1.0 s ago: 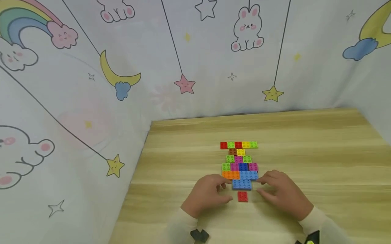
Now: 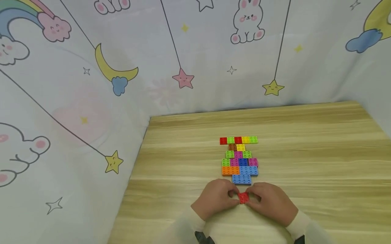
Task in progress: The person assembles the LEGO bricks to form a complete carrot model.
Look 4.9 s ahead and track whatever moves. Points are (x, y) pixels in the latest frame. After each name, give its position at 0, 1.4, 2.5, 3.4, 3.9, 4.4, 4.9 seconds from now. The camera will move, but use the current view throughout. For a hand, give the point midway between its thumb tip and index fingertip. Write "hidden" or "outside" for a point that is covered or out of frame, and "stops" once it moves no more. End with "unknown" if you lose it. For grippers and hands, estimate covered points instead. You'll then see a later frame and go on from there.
light blue long brick: (241, 180) (242, 181) (244, 193) (246, 199) (245, 200) (244, 194) (243, 188)
left hand: (236, 198) (230, 182) (232, 194) (233, 201) (233, 201) (231, 195) (231, 188)
right hand: (240, 197) (244, 182) (245, 194) (245, 198) (245, 200) (244, 194) (244, 186)

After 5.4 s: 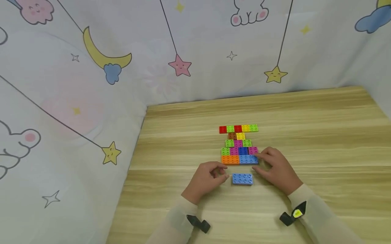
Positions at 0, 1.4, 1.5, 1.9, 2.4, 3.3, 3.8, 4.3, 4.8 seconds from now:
light blue long brick: (249, 160) (256, 168) (257, 172) (257, 177) (255, 177) (253, 177) (251, 177) stops
left hand: (224, 172) (224, 172) (224, 172) (224, 172) (225, 173) (225, 173) (230, 177) stops
right hand: (248, 162) (255, 169) (256, 172) (257, 178) (253, 178) (252, 182) (250, 182) (244, 182) (241, 182)

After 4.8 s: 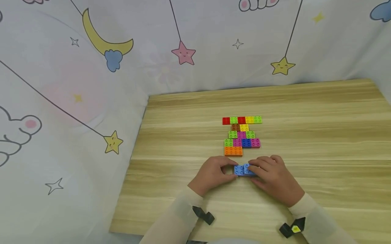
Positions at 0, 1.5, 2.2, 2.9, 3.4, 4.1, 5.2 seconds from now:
left hand: (234, 171) (234, 170) (234, 170) (235, 171) (235, 171) (235, 171) (224, 152)
right hand: (244, 174) (242, 174) (242, 174) (242, 172) (243, 171) (242, 171) (250, 165)

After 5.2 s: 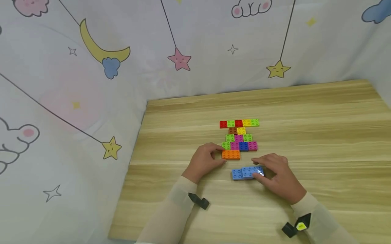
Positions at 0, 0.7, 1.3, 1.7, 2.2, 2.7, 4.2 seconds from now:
orange long brick: (231, 155) (231, 156) (231, 168) (232, 170) stops
left hand: (222, 155) (223, 156) (222, 168) (224, 170) (227, 173) (227, 173) (230, 170)
right hand: (247, 168) (246, 168) (245, 171) (245, 172) (245, 171) (245, 172) (257, 152)

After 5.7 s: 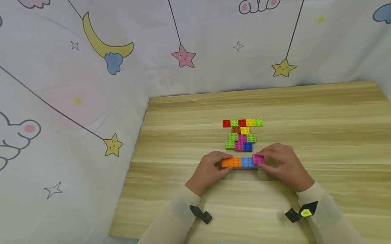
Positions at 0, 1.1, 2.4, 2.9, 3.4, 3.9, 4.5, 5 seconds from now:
lime green square brick: (230, 144) (230, 144) (230, 144) (230, 145) (224, 147) (224, 159) stops
left hand: (229, 162) (229, 162) (220, 144) (226, 145) (220, 147) (221, 160) (222, 162) (222, 163)

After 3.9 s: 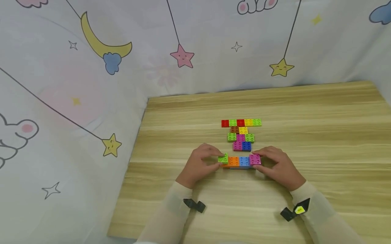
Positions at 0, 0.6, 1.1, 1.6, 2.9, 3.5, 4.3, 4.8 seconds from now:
dark blue square brick: (247, 146) (247, 146) (247, 146) (247, 146) (247, 146) (253, 143) (242, 160) (242, 161)
right hand: (248, 161) (248, 162) (249, 162) (249, 162) (243, 148) (248, 145) (237, 162) (238, 163)

